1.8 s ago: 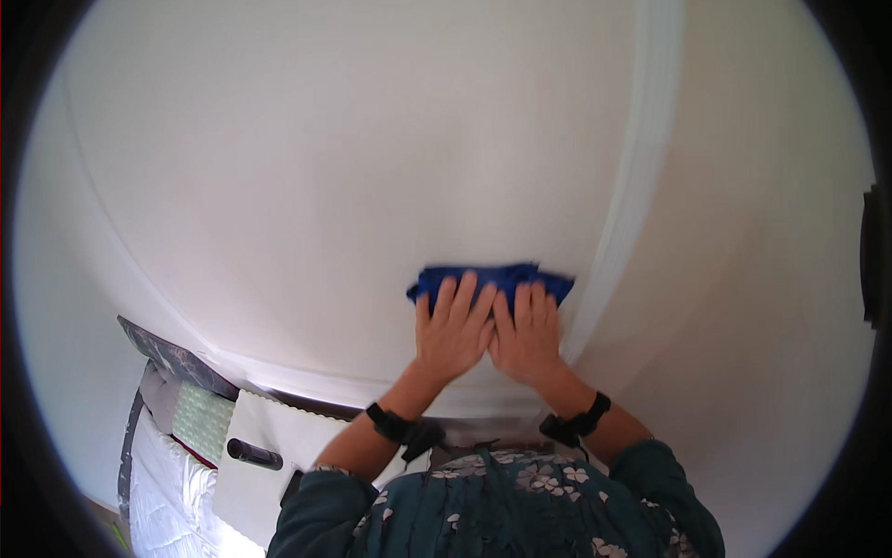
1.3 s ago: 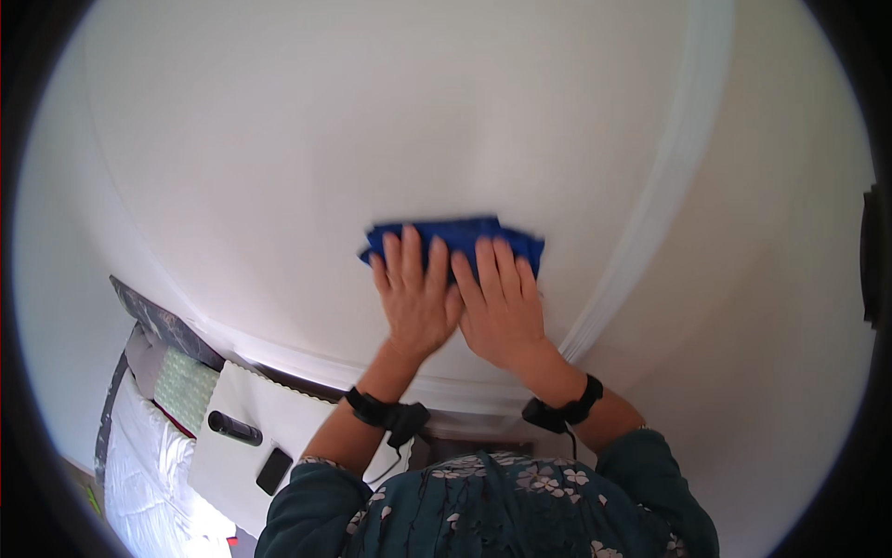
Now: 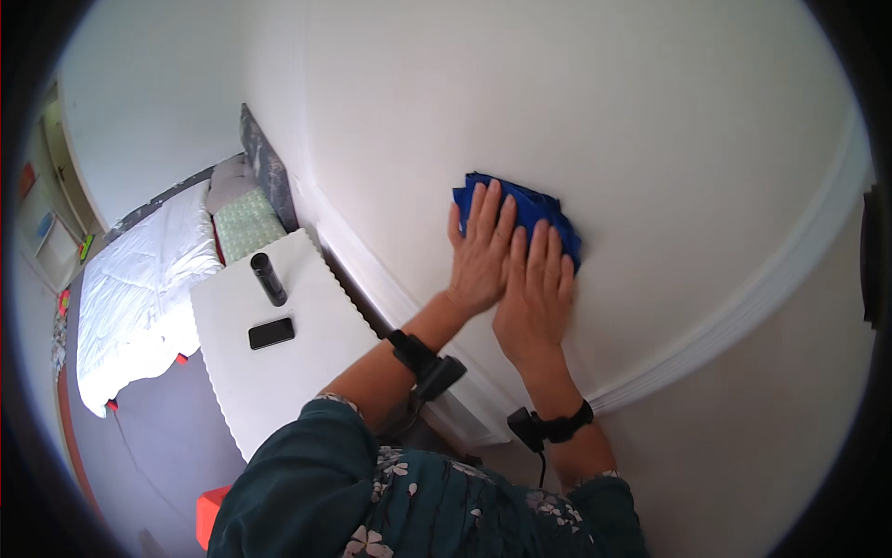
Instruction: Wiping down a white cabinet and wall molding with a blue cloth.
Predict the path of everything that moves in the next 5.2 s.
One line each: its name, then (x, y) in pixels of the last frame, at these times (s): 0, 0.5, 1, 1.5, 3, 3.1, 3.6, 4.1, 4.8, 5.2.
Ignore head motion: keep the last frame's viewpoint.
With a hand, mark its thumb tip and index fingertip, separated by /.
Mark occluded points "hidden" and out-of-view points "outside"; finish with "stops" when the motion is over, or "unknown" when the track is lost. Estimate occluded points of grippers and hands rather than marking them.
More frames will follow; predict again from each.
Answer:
blue cloth: (519, 212) (509, 210) (385, 133) (475, 237) (399, 213) (422, 216) (411, 109) (347, 169) (369, 107) (330, 125)
left hand: (518, 242)/(507, 199) (502, 240)/(496, 199) (389, 155)/(379, 130) (488, 261)/(462, 230) (410, 228)/(389, 213) (437, 231)/(412, 214) (421, 134)/(406, 105) (361, 183)/(344, 173) (384, 121)/(366, 104) (344, 136)/(332, 127)
right hand: (514, 280)/(521, 234) (496, 276)/(508, 233) (391, 182)/(389, 148) (486, 297)/(485, 257) (403, 252)/(397, 221) (430, 267)/(424, 233) (419, 170)/(419, 126) (353, 203)/(347, 177) (373, 153)/(368, 115) (334, 155)/(327, 131)

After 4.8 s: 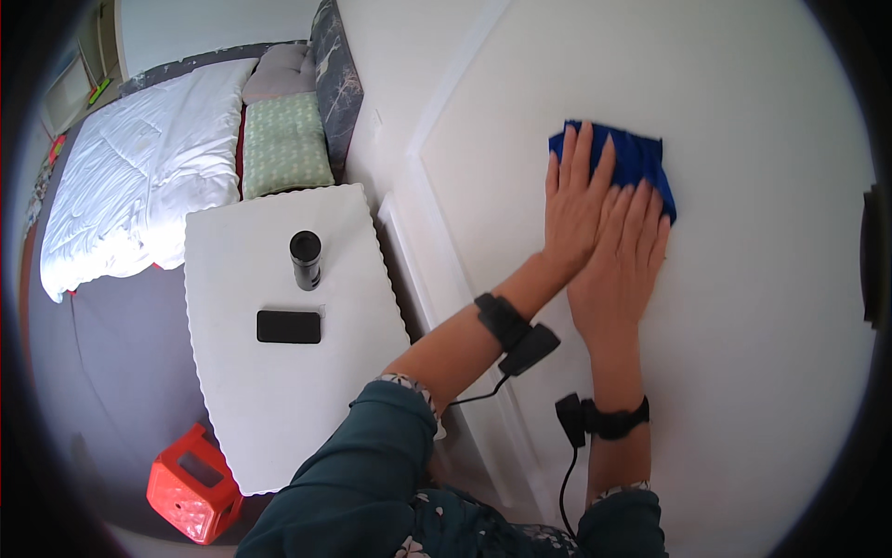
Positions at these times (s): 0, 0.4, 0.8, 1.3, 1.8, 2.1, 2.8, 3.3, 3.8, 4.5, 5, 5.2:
blue cloth: (619, 162) (498, 104) (461, 170) (493, 278) (557, 439) (600, 447) (588, 453) (677, 486) (559, 492) (518, 460) (520, 443) (503, 403)
left hand: (617, 190)/(602, 142) (504, 126)/(489, 101) (463, 191)/(450, 171) (495, 295)/(475, 270) (558, 447)/(539, 422) (597, 456)/(586, 430) (580, 470)/(600, 452) (660, 513)/(687, 510) (545, 503)/(569, 498) (508, 471)/(492, 439) (511, 451)/(508, 438) (490, 411)/(486, 398)
right hand: (597, 241)/(629, 190) (495, 158)/(499, 117) (467, 219)/(466, 184) (500, 334)/(501, 299) (552, 483)/(561, 459) (587, 492)/(602, 470) (558, 497)/(580, 482) (610, 521)/(643, 515) (527, 522)/(554, 510) (518, 493)/(531, 472) (514, 476)/(523, 459) (493, 438)/(500, 418)

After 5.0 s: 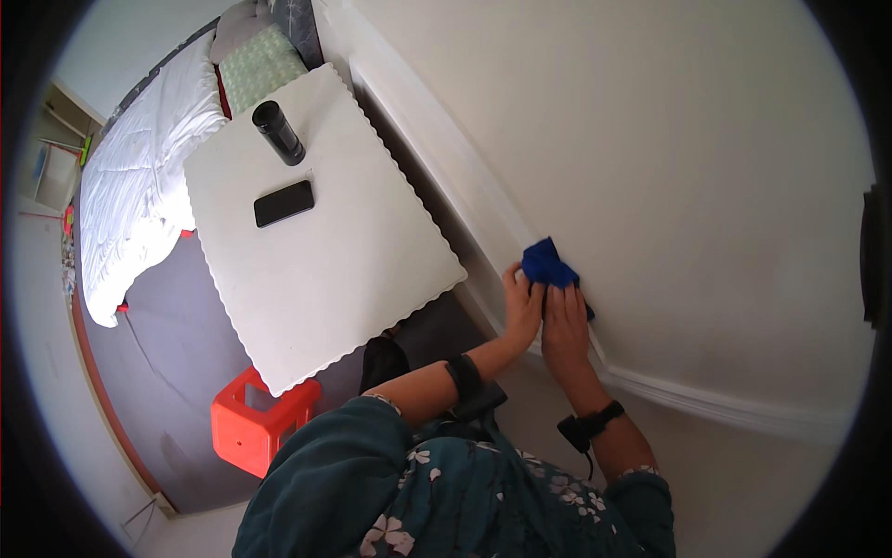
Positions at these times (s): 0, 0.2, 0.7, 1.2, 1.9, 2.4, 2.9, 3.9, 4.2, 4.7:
blue cloth: (549, 268) (514, 216) (483, 168) (553, 278) (417, 91) (364, 28) (390, 109) (386, 72) (408, 102) (470, 191)
left hand: (541, 283)/(536, 266) (503, 232)/(496, 218) (480, 180)/(463, 172) (551, 286)/(546, 283) (428, 117)/(420, 112) (366, 37)/(368, 42) (420, 126)/(405, 109) (386, 80)/(391, 69) (406, 110)/(402, 96) (470, 207)/(456, 183)
right hand: (548, 314)/(553, 287) (508, 261)/(510, 232) (487, 217)/(487, 184) (551, 319)/(557, 292) (410, 117)/(411, 89) (366, 57)/(361, 33) (412, 141)/(394, 119) (391, 124)/(389, 97) (402, 166)/(406, 131) (462, 259)/(464, 226)

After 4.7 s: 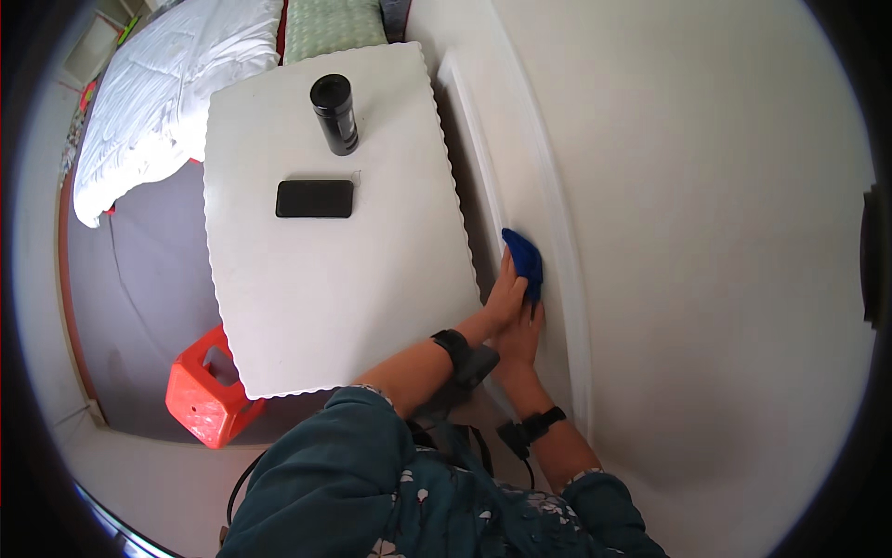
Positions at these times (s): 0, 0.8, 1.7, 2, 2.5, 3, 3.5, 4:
blue cloth: (525, 261) (542, 334) (552, 340) (556, 403) (538, 335) (511, 401) (493, 518) (477, 556)
left hand: (520, 279)/(514, 244) (544, 352)/(542, 318) (561, 354)/(553, 317) (565, 421)/(564, 381) (548, 354)/(545, 317) (514, 379)/(527, 385) (480, 519)/(523, 521) outside
right hand: (492, 327)/(506, 294) (506, 388)/(525, 362) (531, 415)/(550, 390) (533, 449)/(557, 432) (514, 396)/(544, 372) (505, 446)/(518, 431) (498, 465)/(509, 459) (502, 462)/(506, 460)

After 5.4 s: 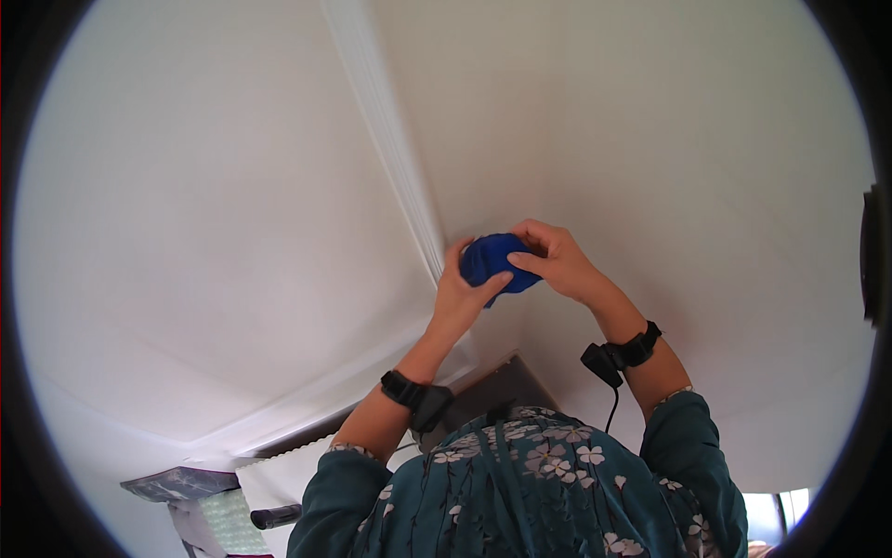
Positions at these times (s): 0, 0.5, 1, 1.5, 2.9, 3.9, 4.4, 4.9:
blue cloth: (499, 264) (507, 235) (567, 154) (603, 141) (607, 126) (607, 181) (612, 137) (559, 188)
left hand: (502, 274)/(474, 242) (483, 255)/(482, 217) (533, 152)/(546, 118) (571, 149)/(576, 121) (553, 195)/(579, 131) (573, 229)/(592, 188) (567, 202)/(591, 153) (536, 266)/(539, 227)
right hand: (512, 254)/(507, 240) (540, 215)/(536, 196) (580, 137)/(609, 110) (538, 166)/(568, 110) (549, 142)/(593, 94) (559, 191)/(593, 171) (560, 153)/(609, 121) (523, 228)/(560, 178)

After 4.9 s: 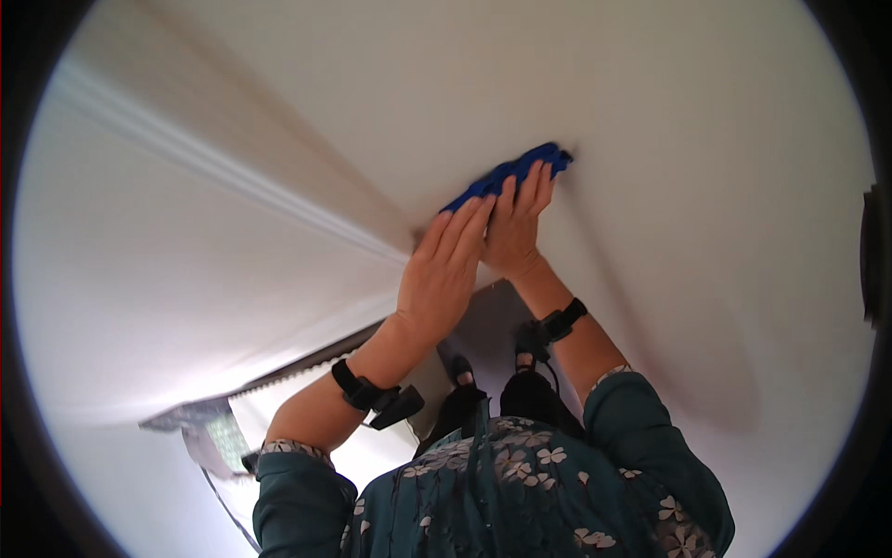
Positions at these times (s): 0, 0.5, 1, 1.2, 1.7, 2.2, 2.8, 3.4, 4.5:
blue cloth: (505, 177) (522, 155) (565, 154) (573, 151) (521, 200) (524, 202) (545, 198) (525, 227) (513, 243)
left hand: (469, 261)/(476, 221) (504, 244)/(518, 191) (529, 197)/(528, 153) (572, 196)/(560, 150) (535, 250)/(508, 213) (534, 250)/(508, 211) (538, 227)/(533, 200) (522, 261)/(516, 238) (510, 276)/(505, 254)
right hand: (466, 211)/(504, 172) (500, 191)/(516, 150) (505, 171)/(532, 134) (507, 166)/(539, 136) (498, 220)/(521, 199) (503, 215)/(516, 197) (517, 197)/(540, 182) (508, 234)/(523, 224) (500, 252)/(510, 242)

